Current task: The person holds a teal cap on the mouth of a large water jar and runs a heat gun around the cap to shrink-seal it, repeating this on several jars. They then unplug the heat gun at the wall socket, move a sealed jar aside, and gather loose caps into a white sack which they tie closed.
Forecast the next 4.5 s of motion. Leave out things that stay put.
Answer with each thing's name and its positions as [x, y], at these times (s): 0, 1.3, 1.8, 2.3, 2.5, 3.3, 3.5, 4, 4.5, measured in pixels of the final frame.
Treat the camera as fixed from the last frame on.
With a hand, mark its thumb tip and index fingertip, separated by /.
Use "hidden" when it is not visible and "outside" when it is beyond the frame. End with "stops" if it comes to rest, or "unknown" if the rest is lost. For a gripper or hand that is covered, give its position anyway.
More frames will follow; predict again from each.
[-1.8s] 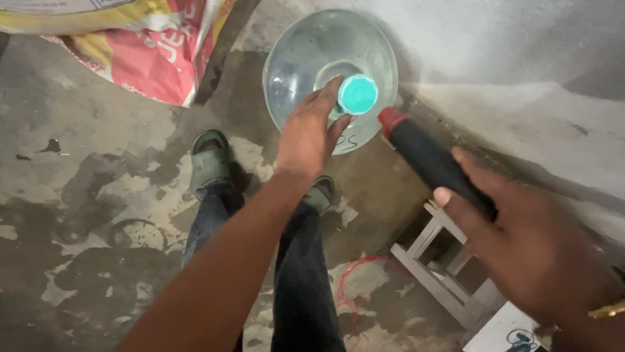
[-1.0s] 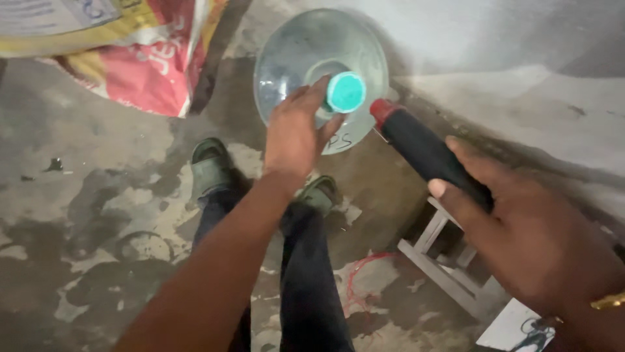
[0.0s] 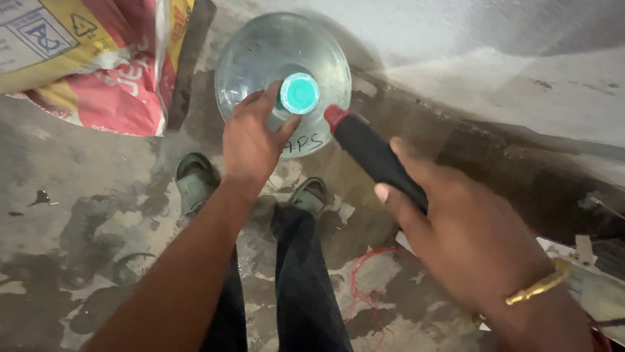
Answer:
large clear water jar with teal cap: [283, 83] [293, 86] [295, 87] [301, 92] [301, 92] [293, 96] [291, 110] [329, 154] [377, 157]
black heat gun with red nozzle: [381, 162] [369, 161] [361, 167] [419, 197] [461, 236] [448, 280] [449, 292] [443, 297] [464, 320]
left hand: [298, 120]/[279, 81] [298, 125]/[280, 88] [297, 124]/[276, 87] [295, 149]/[267, 93] [288, 165]/[268, 113] [288, 104]/[273, 86] [284, 125]/[270, 109] [310, 187]/[312, 184] [361, 158]/[370, 159]
right hand: [384, 195]/[404, 148] [374, 202]/[382, 151] [369, 215]/[377, 165] [412, 240]/[447, 183] [452, 277]/[485, 221] [437, 303]/[465, 279] [439, 314]/[467, 290] [435, 323]/[458, 300] [455, 342]/[475, 323]

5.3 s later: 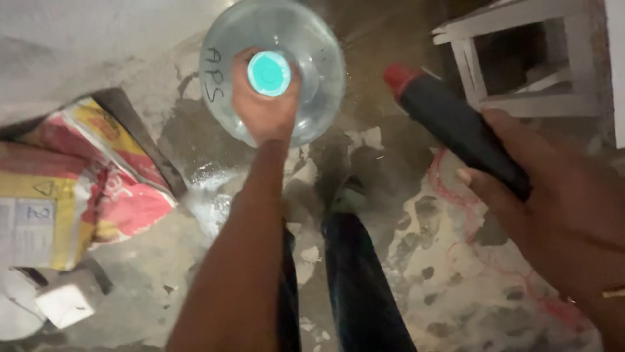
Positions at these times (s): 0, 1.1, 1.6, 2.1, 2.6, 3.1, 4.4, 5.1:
large clear water jar with teal cap: [273, 71] [260, 71] [260, 71] [260, 71] [259, 68] stops
black heat gun with red nozzle: [463, 133] [416, 134] [340, 169] [457, 83] [410, 22] [379, 1] [375, 1] outside
left hand: [295, 67]/[262, 51] [270, 204]/[258, 184] [332, 124]/[354, 131] [430, 67]/[436, 80] [293, 83]/[261, 39] [283, 75]/[260, 42] [294, 103]/[234, 60] [300, 139]/[290, 123]
right hand: [466, 174]/[491, 113] [459, 187]/[453, 114] [383, 253]/[368, 205] [488, 80]/[500, 43] outside outside outside outside

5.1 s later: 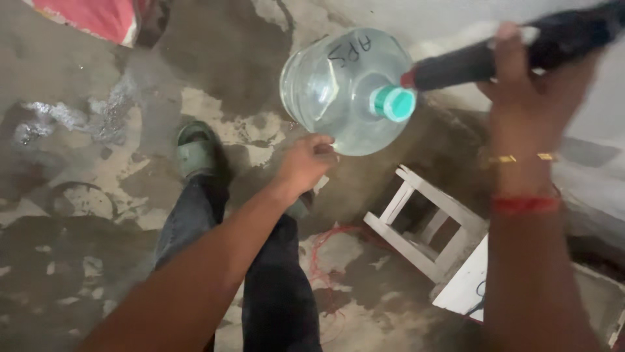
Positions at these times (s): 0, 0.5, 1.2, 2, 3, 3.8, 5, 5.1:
large clear water jar with teal cap: [347, 91] [347, 91] [347, 91] [356, 104] [348, 93] stops
black heat gun with red nozzle: [508, 54] [416, 150] [436, 222] [427, 189] [425, 184] [411, 36] [437, 18] [453, 41]
left hand: [334, 157]/[331, 140] [366, 122]/[374, 129] [399, 185]/[391, 176] [381, 116]/[411, 90] [333, 182]/[328, 175] [383, 71]/[374, 20] [323, 143]/[319, 127] [323, 141]/[319, 124]
right hand: [506, 32]/[549, 26] [455, 135]/[453, 137] [477, 237]/[458, 228] [466, 211]/[449, 204] [468, 204]/[454, 197] [410, 46]/[446, 12] [402, 42]/[426, 4] [431, 47]/[456, 18]

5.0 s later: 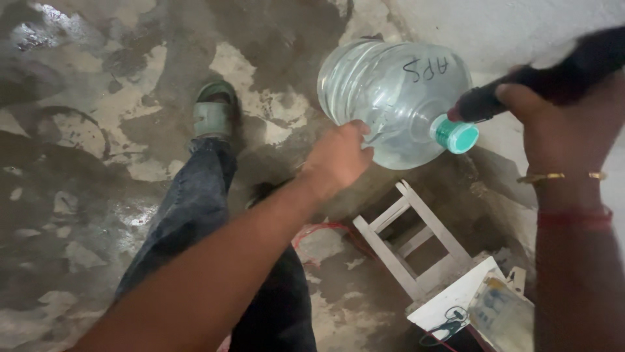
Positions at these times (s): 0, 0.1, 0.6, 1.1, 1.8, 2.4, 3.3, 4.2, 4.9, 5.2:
black heat gun with red nozzle: [547, 80] [548, 104] [481, 240] [465, 234] [494, 200] [496, 225] [494, 213] [485, 225] [500, 223] [491, 207]
left hand: [369, 151]/[366, 132] [371, 149]/[368, 130] [404, 155]/[414, 122] [430, 129]/[457, 128] [413, 130]/[445, 112] [428, 128]/[443, 108] [409, 136]/[445, 118] [435, 132]/[444, 107] [412, 139]/[443, 115] [405, 138]/[427, 101]
right hand: [502, 89]/[540, 62] [525, 102]/[557, 83] [501, 231]/[488, 235] [479, 230]/[468, 226] [509, 192]/[493, 192] [508, 213]/[494, 213] [503, 204]/[490, 199] [495, 213]/[486, 215] [509, 214]/[496, 214] [497, 192]/[489, 193]

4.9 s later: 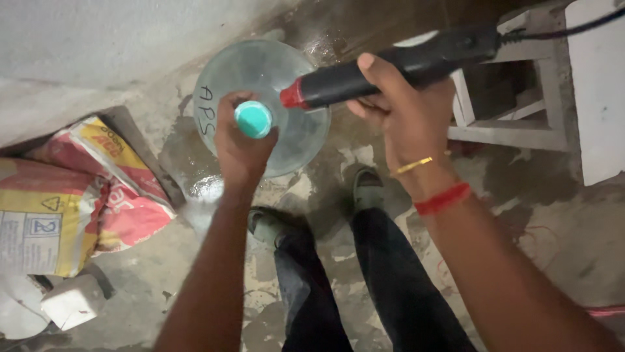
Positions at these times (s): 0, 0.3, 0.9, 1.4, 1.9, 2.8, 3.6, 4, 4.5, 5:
black heat gun with red nozzle: [393, 67] [371, 65] [369, 77] [279, 55] [280, 62] [435, 149] [399, 85] [377, 67] [398, 81] outside
left hand: [275, 125]/[248, 92] [272, 133]/[233, 107] [274, 134]/[235, 101] [273, 185]/[247, 149] [264, 210]/[251, 187] [284, 102]/[239, 79] [272, 123]/[253, 95] [272, 125]/[240, 95] [281, 124]/[230, 105] [288, 183]/[282, 167]
right hand: [371, 61]/[383, 63] [336, 66]/[356, 56] [334, 83]/[372, 53] [236, 85]/[291, 12] [238, 92]/[300, 4] [397, 147]/[445, 114] [370, 83]/[390, 72] [350, 63]/[360, 56] [358, 99]/[383, 67] [184, 31]/outside

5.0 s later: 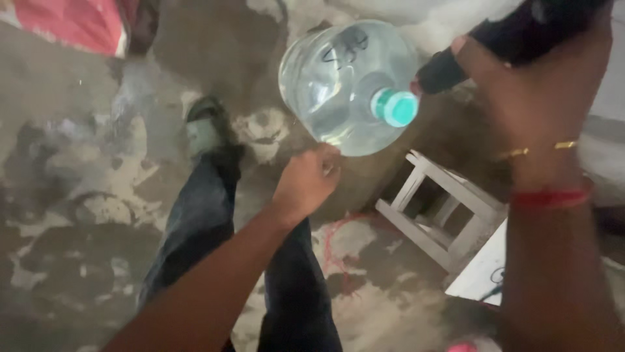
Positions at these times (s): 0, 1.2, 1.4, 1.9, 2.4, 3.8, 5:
black heat gun with red nozzle: [513, 41] [449, 141] [415, 207] [389, 198] [378, 204] [450, 189] [446, 213]
left hand: [336, 167]/[337, 151] [368, 116]/[382, 135] [402, 141]/[403, 149] [394, 145]/[377, 126] [387, 158]/[362, 126] [384, 123]/[401, 88] [387, 116]/[404, 106]
right hand: [473, 58]/[537, 10] [397, 139]/[438, 115] [373, 210]/[416, 179] [357, 220]/[398, 187] [385, 218]/[389, 186] [472, 169]/[426, 156] [435, 208]/[433, 195]

